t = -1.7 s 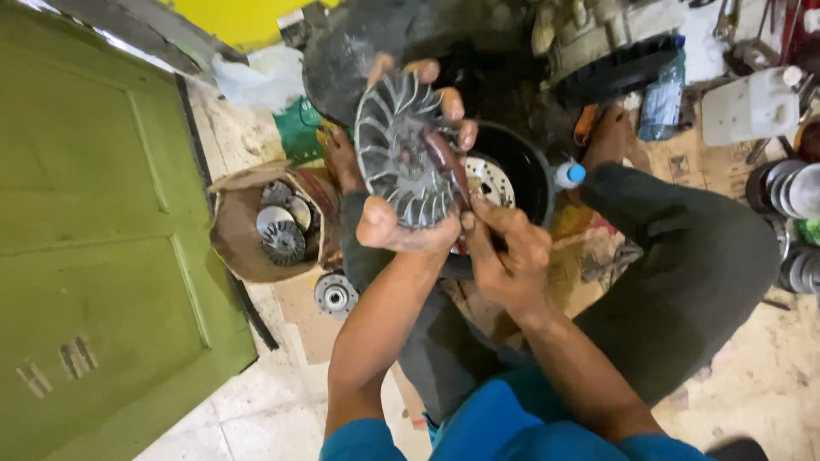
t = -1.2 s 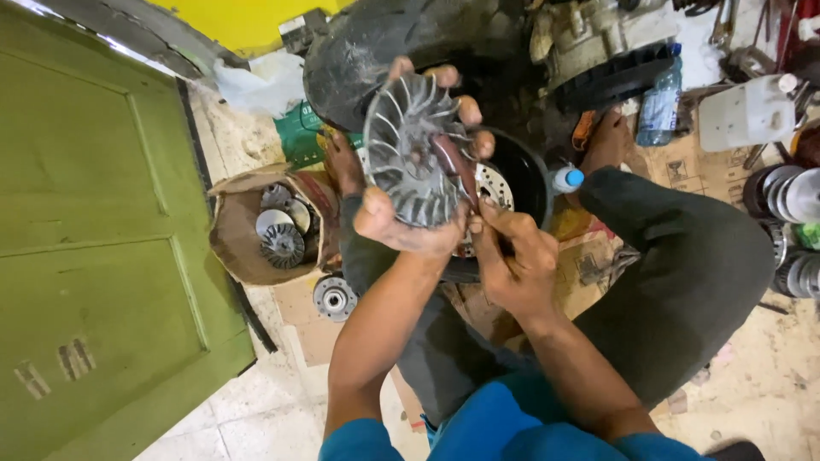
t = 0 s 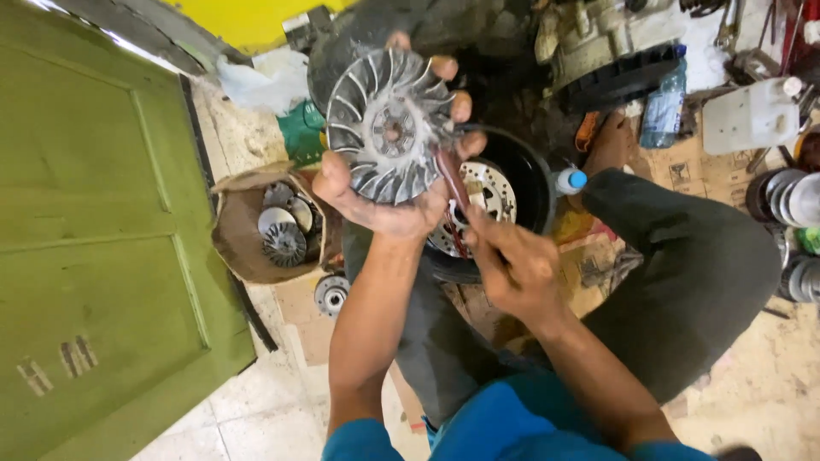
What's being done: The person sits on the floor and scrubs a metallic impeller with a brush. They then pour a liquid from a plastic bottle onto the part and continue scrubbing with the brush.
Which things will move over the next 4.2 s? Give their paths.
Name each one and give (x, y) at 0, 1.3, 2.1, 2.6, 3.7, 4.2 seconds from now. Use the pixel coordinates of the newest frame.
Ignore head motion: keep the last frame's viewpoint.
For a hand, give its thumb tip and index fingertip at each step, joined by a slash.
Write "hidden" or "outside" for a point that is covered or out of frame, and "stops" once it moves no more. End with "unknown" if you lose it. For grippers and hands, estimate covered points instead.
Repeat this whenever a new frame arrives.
round finned metal impeller: (391, 127) (383, 135) (389, 132) (390, 136) (412, 149) (381, 129)
reddish-brown handled scrub brush: (457, 190) (457, 214) (446, 192) (450, 213) (457, 178) (477, 209)
left hand: (334, 159)/(402, 45) (311, 170)/(403, 52) (334, 170)/(386, 51) (326, 171)/(392, 52) (378, 184)/(420, 51) (301, 142)/(386, 42)
right hand: (474, 234)/(475, 211) (482, 269)/(480, 235) (469, 245)/(466, 213) (472, 262)/(469, 228) (486, 238)/(480, 204) (497, 261)/(492, 233)

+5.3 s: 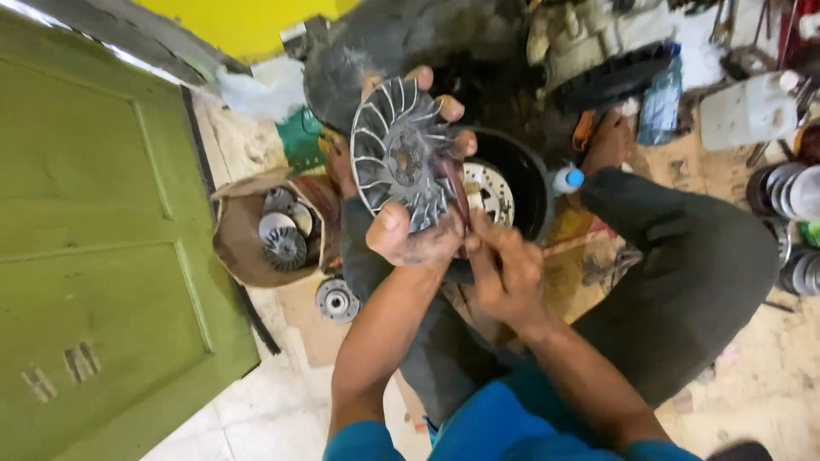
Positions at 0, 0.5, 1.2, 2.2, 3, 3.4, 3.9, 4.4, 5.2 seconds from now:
round finned metal impeller: (402, 156) (403, 153) (403, 156) (411, 148) (401, 146) (406, 143) (384, 144) (476, 150) (676, 204)
reddish-brown handled scrub brush: (457, 195) (457, 194) (459, 190) (455, 180) (457, 190) (452, 173) (562, 252) (601, 288) (645, 247)
left hand: (395, 204)/(381, 83) (405, 206)/(380, 80) (400, 205)/(374, 87) (413, 208)/(387, 73) (414, 193)/(372, 74) (407, 186)/(381, 64) (303, 175)/(381, 45) (395, 158)/(492, 55) (603, 280)/(667, 105)
right hand: (476, 241)/(479, 217) (478, 241)/(475, 222) (473, 243)/(477, 223) (478, 232)/(479, 206) (482, 233)/(475, 234) (474, 218)/(472, 189) (585, 289)/(564, 290) (629, 334)/(611, 309) (659, 297)/(678, 267)

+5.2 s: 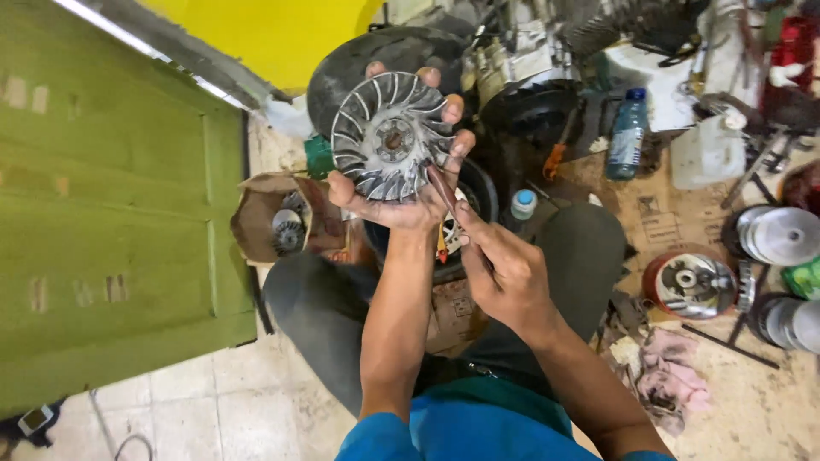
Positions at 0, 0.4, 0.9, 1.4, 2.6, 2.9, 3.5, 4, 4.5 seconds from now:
round finned metal impeller: (392, 137) (348, 98) (302, 35) (332, 89) (331, 98) (335, 98) (329, 91) (346, 99) (346, 100)
reddish-brown handled scrub brush: (446, 196) (413, 168) (360, 106) (365, 131) (358, 142) (368, 145) (392, 159) (377, 142) (381, 135)
left hand: (336, 173)/(375, 77) (296, 125)/(340, 37) (258, 56)/outside (294, 104)/(329, 50) (298, 104)/(334, 58) (298, 106)/(337, 58) (288, 93)/(337, 51) (311, 104)/(359, 63) (312, 104)/(361, 61)
right hand: (469, 242)/(461, 208) (437, 218)/(424, 185) (376, 148)/(365, 113) (379, 169)/(366, 138) (366, 176)/(359, 149) (374, 181)/(371, 153) (404, 193)/(398, 171) (381, 176)/(380, 156) (383, 169)/(381, 155)

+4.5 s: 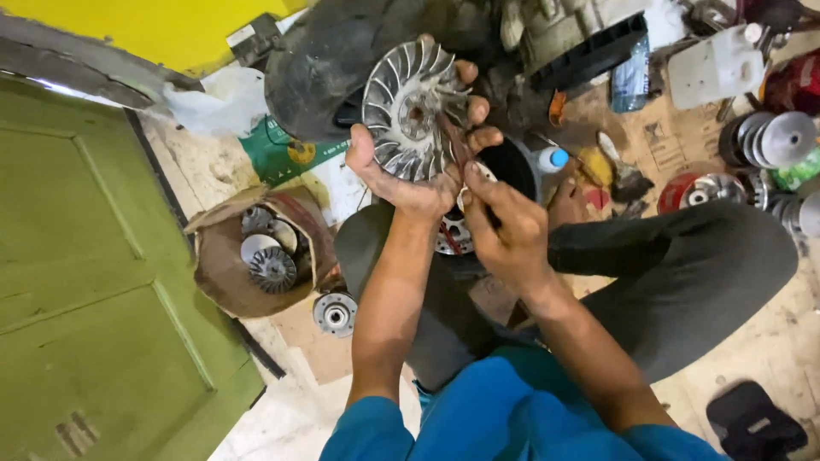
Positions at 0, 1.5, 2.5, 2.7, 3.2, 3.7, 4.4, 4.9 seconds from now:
round finned metal impeller: (414, 113) (405, 114) (434, 117) (422, 112) (403, 108) (420, 118) (426, 126) (428, 129)
reddish-brown handled scrub brush: (459, 150) (457, 185) (472, 158) (470, 177) (490, 213) (486, 195) (468, 185) (465, 184)
left hand: (360, 130)/(427, 45) (340, 133)/(425, 46) (376, 140)/(470, 75) (367, 134)/(444, 55) (308, 110)/(434, 43) (345, 132)/(465, 50) (406, 167)/(424, 55) (409, 168)/(419, 56)
right hand: (471, 197)/(467, 179) (475, 231)/(468, 205) (486, 204)/(482, 179) (487, 224)/(485, 196) (517, 247)/(506, 224) (509, 231)/(505, 205) (481, 227)/(482, 200) (471, 230)/(476, 205)

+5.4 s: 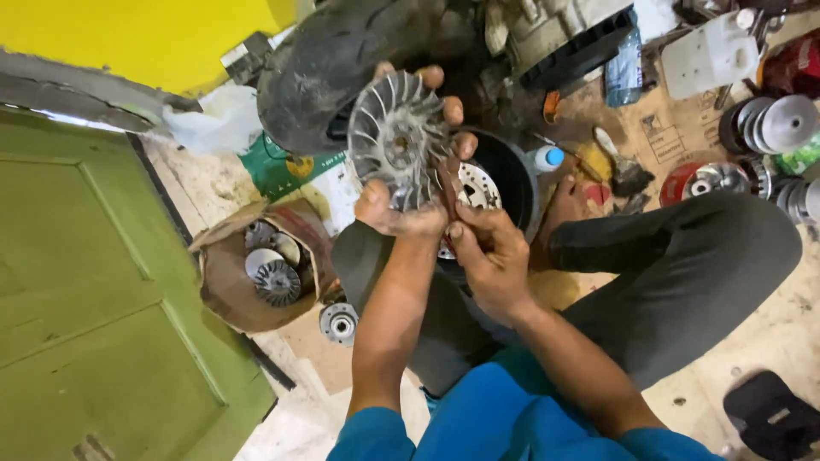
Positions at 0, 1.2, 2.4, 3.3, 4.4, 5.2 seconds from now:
round finned metal impeller: (398, 141) (411, 144) (407, 150) (391, 141) (421, 137) (393, 138)
reddish-brown handled scrub brush: (448, 192) (456, 187) (451, 204) (477, 217) (460, 196) (469, 229)
left hand: (375, 181)/(389, 72) (399, 182)/(401, 79) (415, 205)/(373, 87) (350, 184)/(376, 65) (369, 154)/(418, 73) (338, 154)/(387, 64)
right hand: (459, 233)/(459, 216) (471, 220)/(463, 211) (467, 246)/(462, 217) (495, 252)/(495, 223) (473, 227)/(474, 202) (488, 263)/(490, 240)

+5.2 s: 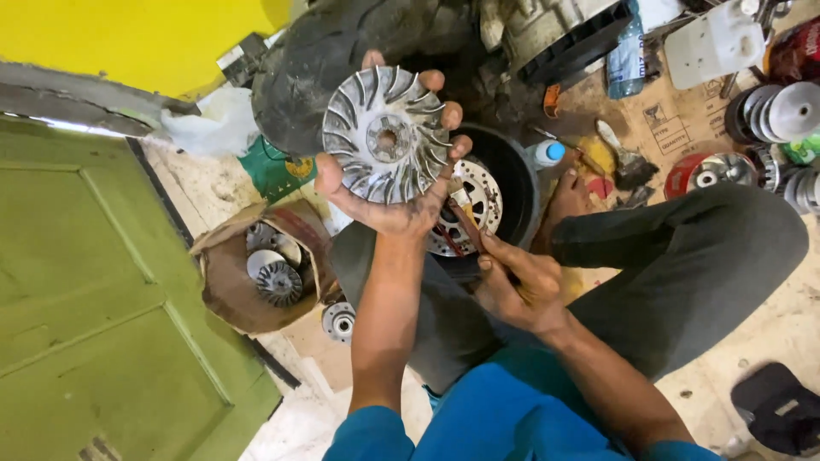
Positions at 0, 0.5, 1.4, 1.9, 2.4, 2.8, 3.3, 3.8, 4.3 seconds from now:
round finned metal impeller: (386, 136) (397, 148) (396, 160) (399, 167) (394, 159) (402, 164) (404, 144) (372, 122) (391, 121)
reddish-brown handled scrub brush: (468, 227) (461, 237) (450, 222) (451, 225) (449, 221) (454, 215) (451, 195) (466, 212) (443, 194)
left hand: (329, 154)/(378, 59) (334, 180)/(394, 70) (348, 217)/(376, 88) (353, 219)/(382, 95) (347, 219)/(378, 86) (362, 222)/(396, 96) (361, 220)/(381, 97) (311, 138)/(364, 53) (356, 159)/(387, 57)
right hand: (487, 262)/(489, 238) (476, 268)/(476, 243) (466, 254)/(464, 228) (465, 257)/(464, 230) (465, 254)/(462, 225) (469, 251)/(469, 222) (464, 232)/(460, 211) (480, 245)/(477, 218) (460, 225)/(457, 196)

